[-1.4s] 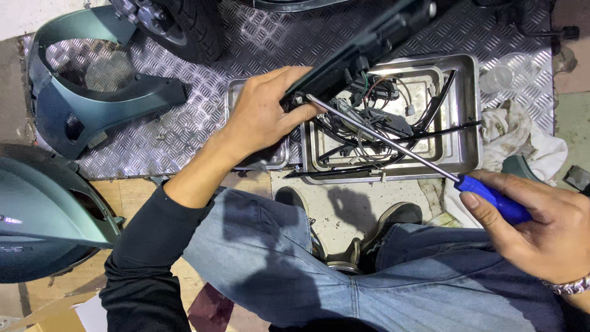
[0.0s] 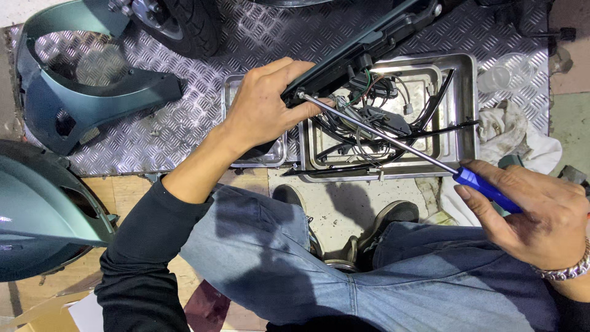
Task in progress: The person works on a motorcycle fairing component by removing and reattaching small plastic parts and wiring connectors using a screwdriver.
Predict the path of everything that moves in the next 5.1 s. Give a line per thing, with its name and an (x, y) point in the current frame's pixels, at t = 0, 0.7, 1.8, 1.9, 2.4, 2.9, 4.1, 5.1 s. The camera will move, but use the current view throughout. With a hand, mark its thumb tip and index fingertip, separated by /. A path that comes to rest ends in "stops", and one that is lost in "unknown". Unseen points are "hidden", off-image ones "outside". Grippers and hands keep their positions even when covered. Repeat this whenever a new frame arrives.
blue-handled screwdriver: (419, 155) (400, 159) (393, 159) (396, 155) (397, 156) (397, 150) stops
long green trim panel with silver strip: (346, 57) (342, 63) (339, 70) (338, 68) (340, 63) stops
left hand: (327, 104)/(319, 70) (303, 100)/(305, 63) (296, 99)/(304, 61) (296, 99)/(303, 61) (299, 97)/(303, 60) (297, 95)/(304, 58) (296, 96)/(306, 61) (289, 91)/(303, 55)
right hand: (460, 185)/(470, 163) (444, 197)/(460, 186) (439, 187)/(445, 194) (433, 194)/(452, 180) (446, 182)/(429, 188) (438, 183)/(440, 184) (432, 194)/(435, 169) (427, 189)/(439, 168)

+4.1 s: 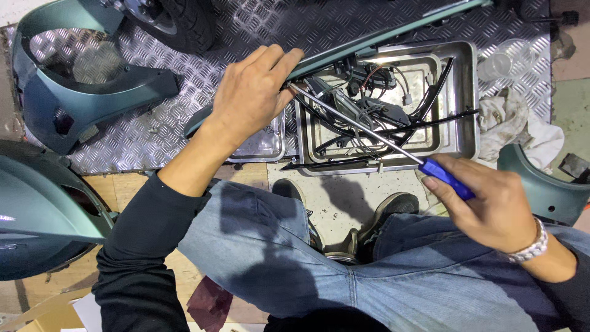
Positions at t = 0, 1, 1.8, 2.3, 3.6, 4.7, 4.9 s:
blue-handled screwdriver: (389, 144) (389, 140) (393, 139) (390, 147) (387, 154) (562, 116) (560, 117)
long green trim panel with silver strip: (334, 54) (331, 50) (328, 51) (331, 52) (346, 57) (419, 158) (409, 148)
left hand: (289, 88)/(298, 52) (282, 83)/(295, 47) (288, 85)/(296, 47) (286, 85)/(296, 48) (286, 88)/(303, 55) (400, 190)/(409, 158) (402, 165)/(398, 144)
right hand: (429, 185)/(431, 160) (423, 180)/(435, 159) (430, 174)/(445, 149) (429, 187)/(427, 173) (430, 187)/(413, 192) (477, 150)/(475, 141) (483, 150)/(477, 132)

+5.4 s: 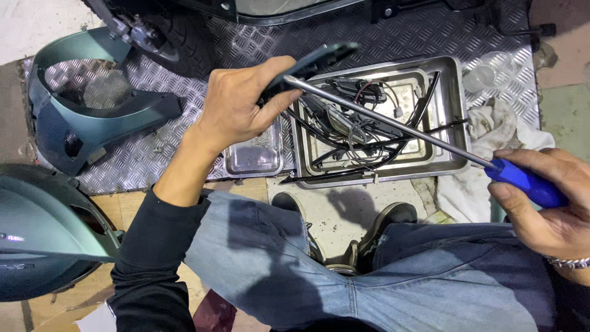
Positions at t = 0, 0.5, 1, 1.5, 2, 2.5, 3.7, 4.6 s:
blue-handled screwdriver: (442, 145) (420, 144) (419, 145) (412, 148) (394, 151) (389, 147) (396, 145) (384, 129)
long green trim panel with silver strip: (281, 81) (269, 88) (268, 93) (240, 106) (218, 115) (216, 114) (221, 109) (219, 108)
left hand: (297, 90)/(293, 66) (291, 96)/(270, 88) (293, 97)/(271, 85) (295, 102)/(268, 86) (287, 104)/(266, 87) (287, 101)/(265, 86) (288, 94)/(264, 85) (287, 91)/(264, 80)
right hand: (489, 180)/(501, 153) (464, 173)/(474, 147) (463, 175)/(473, 150) (479, 176)/(480, 169) (438, 184)/(438, 170) (443, 165)/(438, 178) (443, 166)/(437, 173) (425, 158)/(436, 132)

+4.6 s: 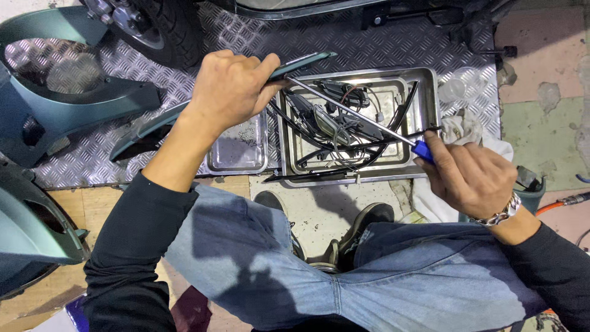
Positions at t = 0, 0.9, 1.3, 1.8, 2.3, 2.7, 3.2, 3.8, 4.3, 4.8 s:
blue-handled screwdriver: (380, 127) (378, 137) (378, 130) (385, 127) (386, 135) (387, 137) (386, 137) (383, 112) (432, 117) (446, 134)
long green trim panel with silver strip: (217, 97) (221, 96) (222, 95) (230, 94) (227, 96) (229, 95) (229, 95) (275, 56) (392, 151) (447, 137)
left hand: (286, 85)/(265, 72) (289, 83)/(268, 73) (289, 83)/(268, 73) (292, 80)/(270, 70) (293, 84)/(270, 77) (290, 84)/(272, 76) (290, 81)/(271, 76) (287, 63)/(269, 55) (389, 177)/(397, 169) (429, 244)/(435, 235)
right hand: (417, 156)/(428, 132) (419, 168)/(415, 165) (421, 164)/(424, 148) (423, 156)/(436, 134) (424, 168)/(428, 151) (425, 169)/(427, 153) (425, 170)/(426, 155) (422, 143)/(421, 138) (412, 147)/(409, 180) (407, 194)/(438, 184)

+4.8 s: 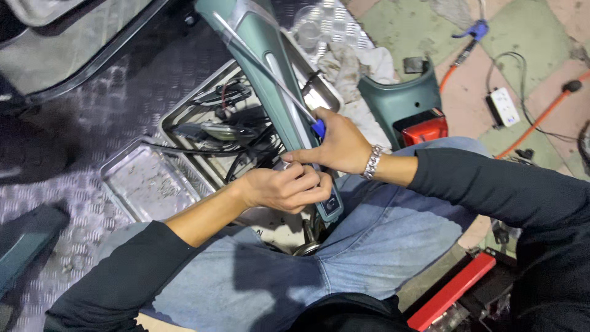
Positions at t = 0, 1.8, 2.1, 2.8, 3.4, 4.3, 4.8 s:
blue-handled screwdriver: (281, 88) hidden (237, 55) (214, 109) (194, 127) (224, 81) (379, 96)
long green trim panel with silver strip: (275, 92) hidden hidden hidden hidden (372, 104) (372, 104)
large green U-shaped front fairing: (23, 249) (23, 249) (23, 249) (23, 249) (19, 266) outside (51, 189)

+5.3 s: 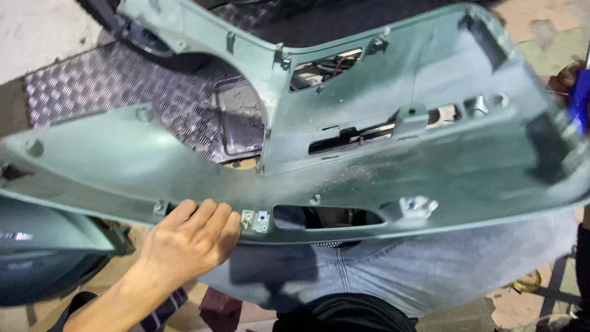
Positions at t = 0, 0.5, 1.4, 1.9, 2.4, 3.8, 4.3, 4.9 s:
blue-handled screwdriver: (427, 77) (374, 78) (425, 103) (537, 115) hidden (444, 196) (481, 215) (434, 112)
large green U-shaped front fairing: (313, 152) (250, 134) (285, 109) (377, 116) (432, 105) (410, 81) (418, 77) (418, 77)
turn signal lamp with cable: (332, 93) (332, 93) (332, 93) (332, 93) (332, 93) (318, 89) (301, 66) (376, 126)
left hand: (233, 214)/(221, 234) (200, 180)/(200, 180) (241, 172)/(245, 161) (312, 164)/(316, 155) (352, 173)/(360, 163) (317, 97)/(319, 80) (300, 74)/(284, 64) (364, 124)/(367, 112)

